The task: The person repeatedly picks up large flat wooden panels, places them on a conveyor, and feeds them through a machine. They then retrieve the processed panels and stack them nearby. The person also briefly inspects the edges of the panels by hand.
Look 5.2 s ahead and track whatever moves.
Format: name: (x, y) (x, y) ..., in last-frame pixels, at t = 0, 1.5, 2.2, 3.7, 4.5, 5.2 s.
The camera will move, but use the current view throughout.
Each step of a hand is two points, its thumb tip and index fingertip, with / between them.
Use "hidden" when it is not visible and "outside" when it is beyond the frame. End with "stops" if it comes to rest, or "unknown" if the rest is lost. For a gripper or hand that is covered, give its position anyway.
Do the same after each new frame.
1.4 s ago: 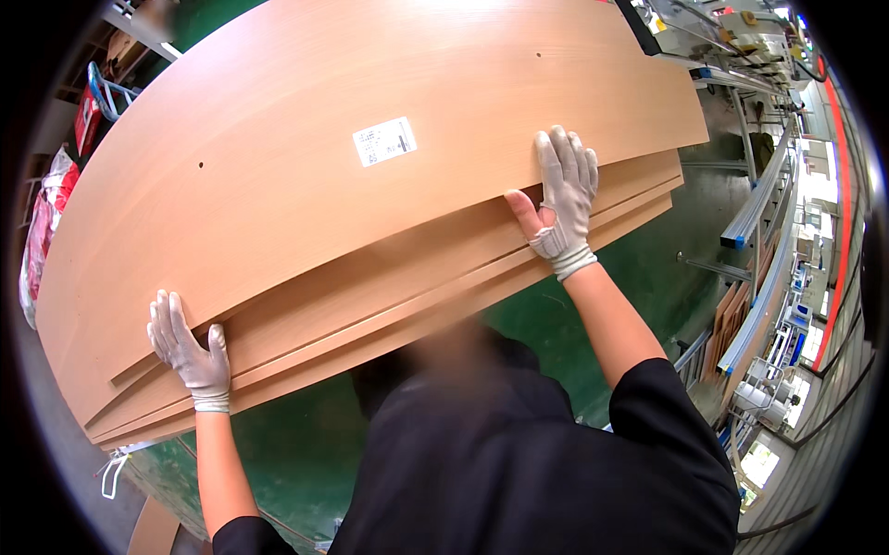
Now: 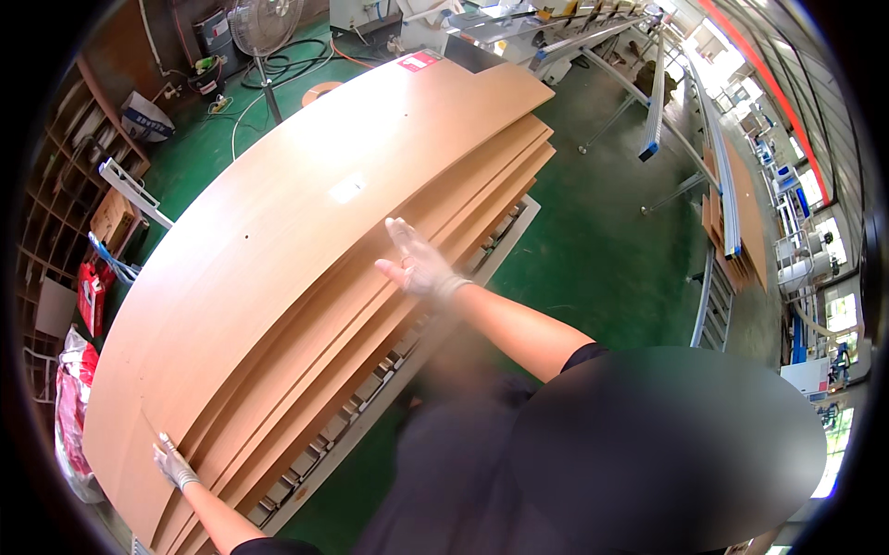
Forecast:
long narrow wooden panel with white label and drilled holes: (326, 215) (404, 223) (468, 169) (527, 105) (531, 103) (530, 96)
left hand: (159, 433)/(150, 438) (553, 364)/(546, 357) (511, 182)/(492, 164) (491, 115)/(463, 117) (498, 105)/(469, 109) (499, 111)/(474, 109)
right hand: (380, 264)/(394, 221) (522, 317)/(506, 314) (597, 157)/(591, 162) (551, 93)/(543, 98) (552, 89)/(546, 93) (557, 86)/(554, 96)

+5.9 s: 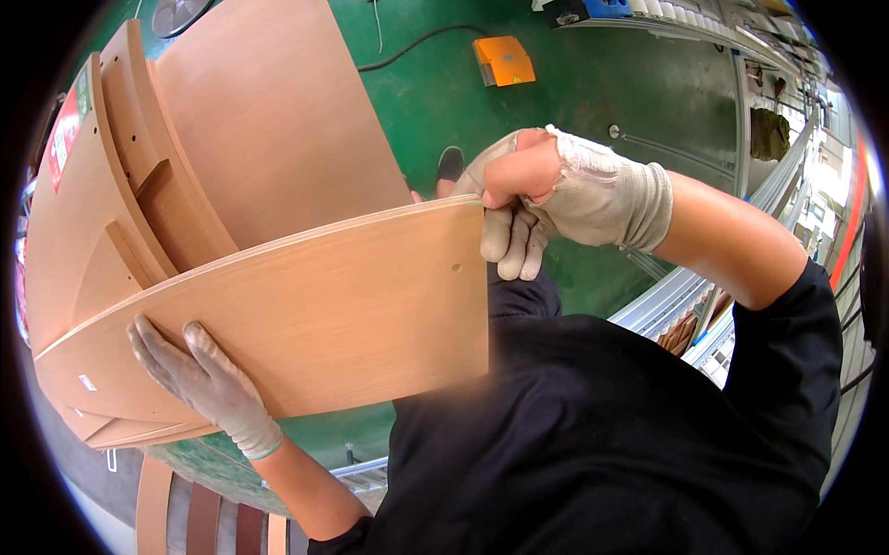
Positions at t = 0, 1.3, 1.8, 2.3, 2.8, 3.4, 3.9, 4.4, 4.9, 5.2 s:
long narrow wooden panel with white label and drilled holes: (250, 326) (189, 343) (167, 355) (177, 355) (196, 368) (307, 315) (259, 256) (279, 265) (282, 272) (297, 273)
flat dark metal scraper blade: hidden hidden hidden hidden (586, 130) (519, 316) (429, 360) (446, 367) hidden hidden
left hand: (186, 325)/(140, 320) (193, 316)/(146, 316) (199, 298)/(156, 307) (292, 297)/(229, 309) (283, 228)/(235, 196) (383, 182)/(315, 193) (264, 115)/(260, 80) (280, 130)/(293, 82) (281, 127)/(294, 79) (288, 138)/(298, 87)
right hand: (493, 196)/(487, 232) outside outside unknown

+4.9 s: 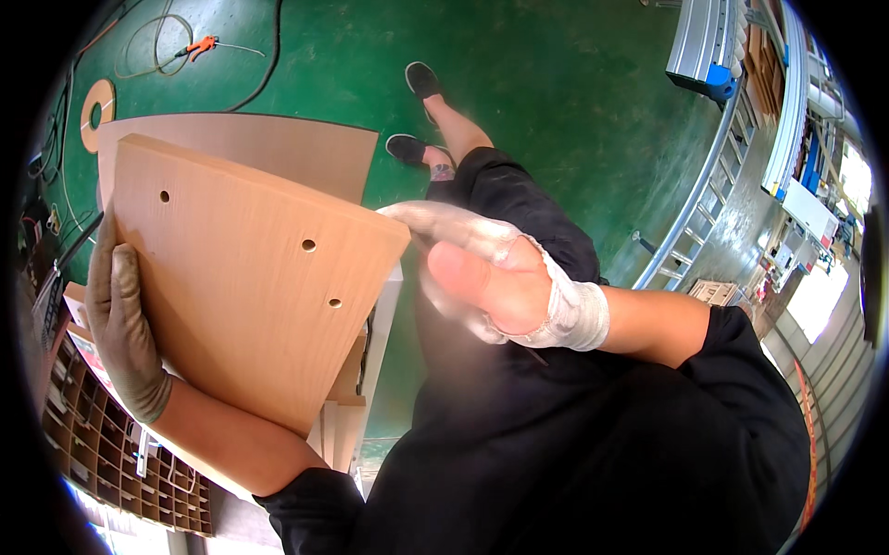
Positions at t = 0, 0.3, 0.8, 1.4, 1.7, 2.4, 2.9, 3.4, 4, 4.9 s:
long narrow wooden panel with white label and drilled holes: (243, 298) (249, 289) (249, 291) (249, 291) (251, 291) (248, 294) (253, 284) (259, 278) (244, 297) (253, 324)
flat dark metal scraper blade: hidden hidden hidden hidden hidden hidden hidden (542, 342) (554, 308) (567, 267)
left hand: (117, 243)/(113, 207) (121, 243)/(117, 206) (121, 248)/(118, 211) (120, 251)/(117, 215) (123, 248)/(119, 211) (119, 250)/(115, 213) (129, 251)/(130, 215) (135, 240)/(144, 203) (123, 246)/(134, 234) (139, 270)/(155, 252)
right hand: (437, 257)/(385, 230) (434, 280)/(399, 213) (435, 297)/(400, 211) (443, 299)/(400, 216) (439, 304)/(403, 214) (435, 296)/(396, 218) (422, 262)/(399, 228) (431, 263)/(421, 263) (413, 279)/(393, 235) (508, 204)/(484, 243)

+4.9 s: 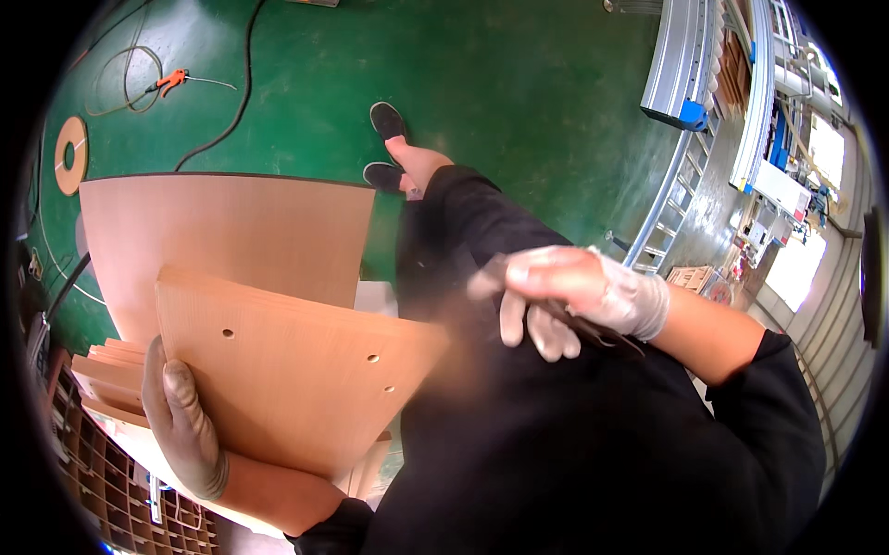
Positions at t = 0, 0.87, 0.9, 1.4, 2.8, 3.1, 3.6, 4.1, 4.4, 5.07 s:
long narrow wooden panel with white label and drilled holes: (285, 388) (256, 402) (254, 402) (271, 406) (281, 393) (294, 376) (292, 374) (295, 373) (294, 363) (276, 473)
flat dark metal scraper blade: (558, 308) hidden hidden hidden hidden hidden hidden (528, 346) (495, 299) (262, 3)
thin strip of wood-coloured edge banding: hidden hidden hidden hidden hidden hidden (446, 318) (434, 300) (433, 294) hidden
left hand: (165, 357)/(170, 331) (132, 365)/(139, 337) (128, 364)/(136, 336) (141, 371)/(142, 337) (150, 365)/(150, 337) (165, 355)/(172, 322) (164, 351)/(172, 329) (158, 357)/(189, 349) (163, 341)/(182, 337) (201, 276)/(210, 300)
right hand: (511, 270)/(487, 295) (483, 386)/(449, 330) (483, 386)/(450, 332) (490, 385)/(454, 331) (482, 365)/(428, 312) (472, 364)/(441, 326) (471, 349)/(423, 306) (456, 298)/(438, 328) (471, 294)/(448, 273) (318, 5)/(296, 5)

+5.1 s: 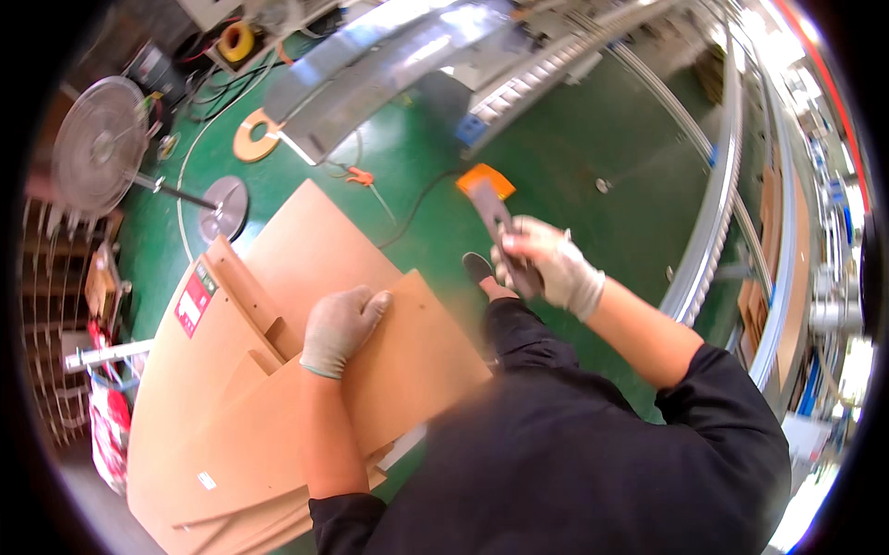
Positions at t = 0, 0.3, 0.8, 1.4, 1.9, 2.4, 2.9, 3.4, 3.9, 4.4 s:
long narrow wooden panel with white label and drilled holes: (306, 416) (276, 436) (283, 443) (261, 408) (216, 413) (180, 364) (233, 388) (239, 365) (239, 366) (230, 379)
flat dark metal scraper blade: (504, 239) (396, 48) (335, 53) (353, 43) stops
left hand: (382, 297)/(364, 313) (379, 306)/(361, 323) (375, 317)/(360, 322) (333, 245)/(336, 277) (265, 228)/(271, 260) (283, 360)/(243, 371) (358, 457)/(314, 466) (243, 331)/(217, 346) (269, 361)/(271, 388) (288, 379)/(314, 376)
right hand: (506, 240)/(496, 231) (396, 61)/(392, 56) (358, 47)/(342, 38) (438, 311)/(443, 325) (347, 294)/(353, 303) (291, 254)/(302, 260) (369, 320)/(394, 322) (371, 312)/(390, 324) (378, 317)/(390, 320) (363, 315)/(377, 310)

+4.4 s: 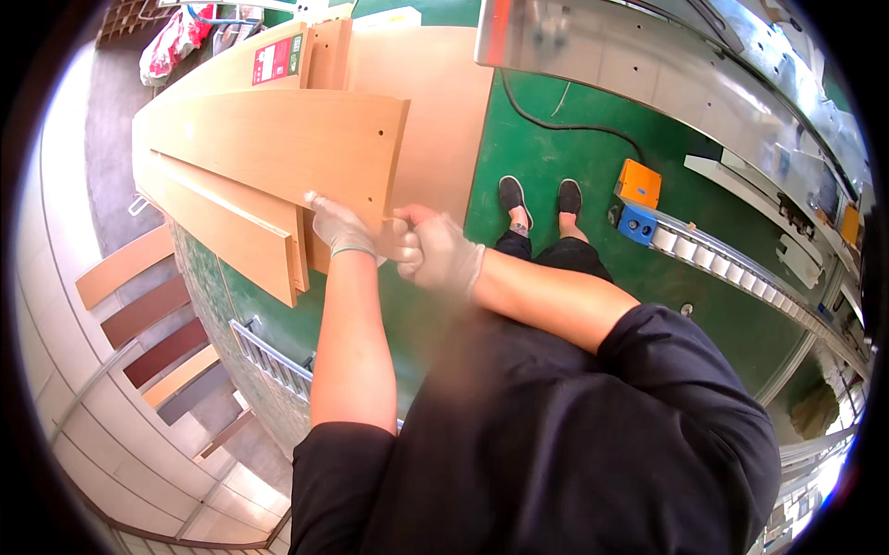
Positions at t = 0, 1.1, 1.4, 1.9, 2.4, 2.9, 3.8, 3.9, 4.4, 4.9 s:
long narrow wooden panel with white label and drilled holes: (264, 146) (263, 155) (264, 162) (276, 165) (270, 151) (346, 176) (485, 446) outside outside (594, 509)
thin strip of wood-coloured edge banding: (394, 221) (643, 285) (731, 293) hidden hidden hidden hidden hidden hidden hidden
left hand: (302, 192)/(332, 192) (301, 224)/(318, 212) (342, 257)/(371, 248) (397, 259)/(400, 263) (364, 258)/(372, 259) (314, 222)/(346, 189) outside outside (616, 536)/(639, 542) (643, 481)/(639, 471)
right hand: (395, 215)/(405, 228) (657, 290)/(655, 301) (698, 319)/(693, 317) (496, 233)/(498, 221) (370, 216)/(382, 202) (687, 356)/(683, 332) (549, 492)/(589, 510) (552, 509)/(592, 514) (584, 542)/(606, 535) (571, 511)/(589, 505)

